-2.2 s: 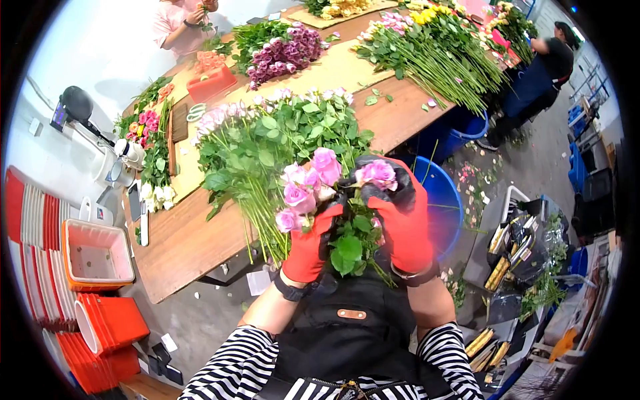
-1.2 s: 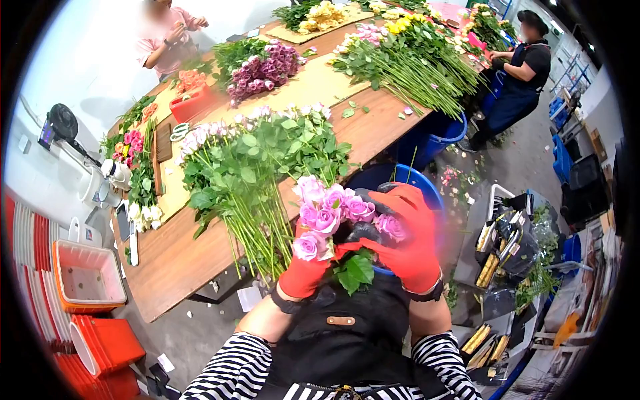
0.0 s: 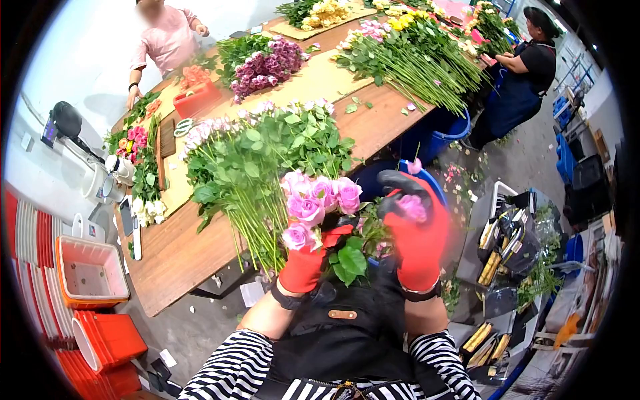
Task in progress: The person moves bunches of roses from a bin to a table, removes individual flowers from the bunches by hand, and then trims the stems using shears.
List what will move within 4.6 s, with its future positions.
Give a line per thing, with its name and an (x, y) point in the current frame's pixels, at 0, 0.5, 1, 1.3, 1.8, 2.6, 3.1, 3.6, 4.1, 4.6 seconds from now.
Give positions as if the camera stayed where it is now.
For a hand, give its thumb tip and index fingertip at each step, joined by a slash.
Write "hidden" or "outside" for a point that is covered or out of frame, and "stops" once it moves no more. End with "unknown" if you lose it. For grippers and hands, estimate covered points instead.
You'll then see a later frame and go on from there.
bunch of pink roses: (325, 215) (327, 216) (319, 221) (319, 223) (326, 207) (329, 206) (332, 208) (333, 210) (339, 210) (327, 206)
left hand: (339, 224)/(333, 196) (340, 234)/(329, 198) (338, 231)/(317, 201) (333, 231)/(319, 205) (333, 224)/(333, 200) (334, 222)/(326, 193) (346, 227)/(344, 207) (343, 218)/(336, 200) (349, 227)/(345, 209) (339, 228)/(341, 203)
right hand: (382, 213)/(392, 176) (391, 203)/(391, 189) (356, 223)/(375, 191) (359, 217)/(371, 199) (398, 180)/(398, 163) (364, 207)/(385, 176) (375, 198)/(384, 184) (357, 209)/(381, 189) (377, 206)/(388, 193) (394, 192)/(405, 179)

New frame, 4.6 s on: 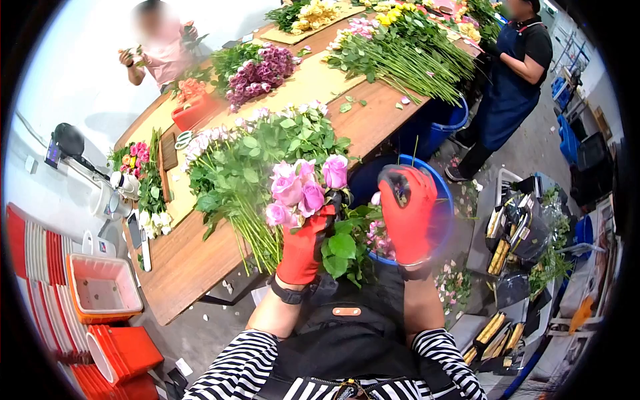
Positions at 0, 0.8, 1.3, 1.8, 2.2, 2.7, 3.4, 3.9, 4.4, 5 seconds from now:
bunch of pink roses: (318, 205) (326, 213) (322, 206) (330, 211) (332, 209) (307, 200) (371, 123) (366, 107) stops
left hand: (332, 225)/(331, 201) (336, 233)/(342, 217) (344, 227)/(342, 213) (329, 217)/(326, 198) (336, 222)/(331, 203) (264, 180)/(282, 175) (285, 177)/(295, 163) (262, 219)/(270, 208) (260, 233)/(228, 230) (175, 160)/(169, 151)
right hand: (383, 186)/(393, 173) (374, 191)/(363, 185) (364, 198)/(370, 184) (363, 202)/(376, 183) (376, 194)/(377, 184) (356, 271)/(361, 212) (402, 180)/(406, 166) (376, 142)/(388, 126) (324, 217)/(332, 198) (343, 206)/(340, 200)

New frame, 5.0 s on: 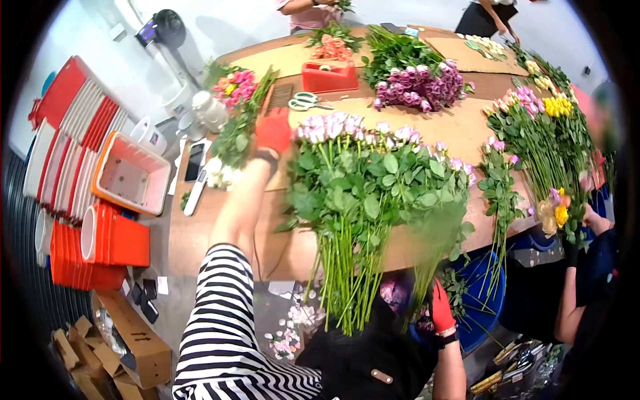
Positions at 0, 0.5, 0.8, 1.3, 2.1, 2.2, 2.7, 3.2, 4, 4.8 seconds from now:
mint-handled shears: (307, 102) (306, 106) (281, 78) (430, 314) (415, 360) (416, 357) (417, 341) (419, 356) (419, 344) (250, 250)
leafy bundle of pale pink roses: (440, 205) (440, 205) (440, 205) (440, 205) (440, 205) (440, 205) (445, 224) (441, 224) (441, 224) (450, 236)
left hand: (286, 126)/(284, 111) (301, 117)/(298, 111) (279, 89)/(274, 85) (390, 331)/(394, 310) (391, 317)/(396, 304) (398, 312)/(402, 300) (427, 305)/(426, 303) (413, 299)/(417, 297) (414, 299)/(414, 290) (237, 239)/(240, 237)
right hand: (432, 290)/(432, 280) (435, 300)/(436, 289) (444, 318)/(457, 307) (418, 348)/(444, 329) (418, 361)/(409, 352) (418, 360)/(411, 349) (409, 349)/(411, 333) (421, 362)/(419, 347) (417, 357)/(412, 345) (422, 298)/(450, 283)

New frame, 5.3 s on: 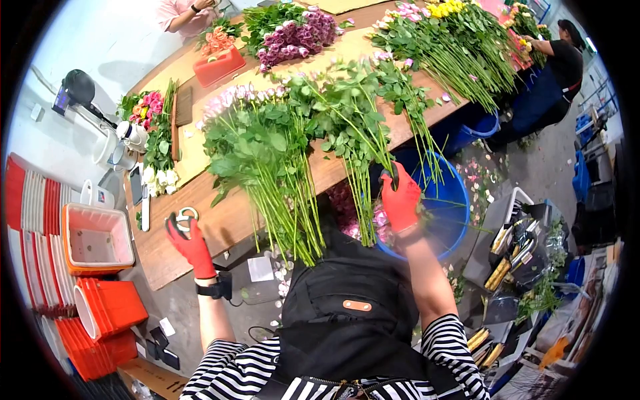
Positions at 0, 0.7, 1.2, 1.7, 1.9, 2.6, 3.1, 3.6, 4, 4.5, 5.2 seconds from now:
pair of pink roses: (352, 115) (354, 128) (363, 200) (392, 218) (385, 222) (377, 233) (376, 229) (382, 238) (380, 236) (381, 235) (388, 240)
left hand: (192, 220)/(175, 214) (311, 157)/(329, 151) (367, 215)/(364, 192) (390, 242)/(385, 217) (389, 237)/(382, 215) (379, 250)/(381, 223) (381, 244)/(376, 218) (396, 247)/(384, 228) (394, 245)/(379, 226) (383, 244)/(381, 226) (382, 252)/(390, 231)
right hand: (381, 177)/(387, 167) (403, 237)/(405, 225) (407, 264)/(415, 242) (398, 248)/(404, 230) (395, 251)/(400, 232) (385, 259)/(395, 239) (434, 237)/(436, 218) (412, 232)/(425, 214) (418, 233)/(426, 222) (420, 237)/(420, 224) (419, 235)/(427, 206)

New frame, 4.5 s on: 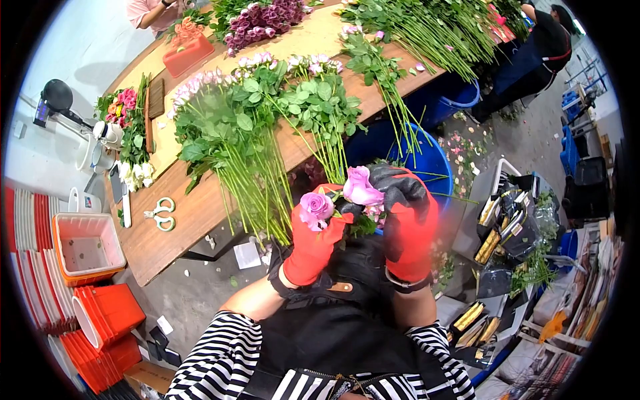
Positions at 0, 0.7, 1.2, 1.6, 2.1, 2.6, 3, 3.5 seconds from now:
right hand: (384, 202)/(382, 187) (383, 199)/(387, 166) (390, 175)/(373, 170) (384, 196)/(390, 169) (380, 193)/(388, 176) (398, 185)/(394, 160) (390, 184)/(389, 167) (377, 194)/(374, 167)

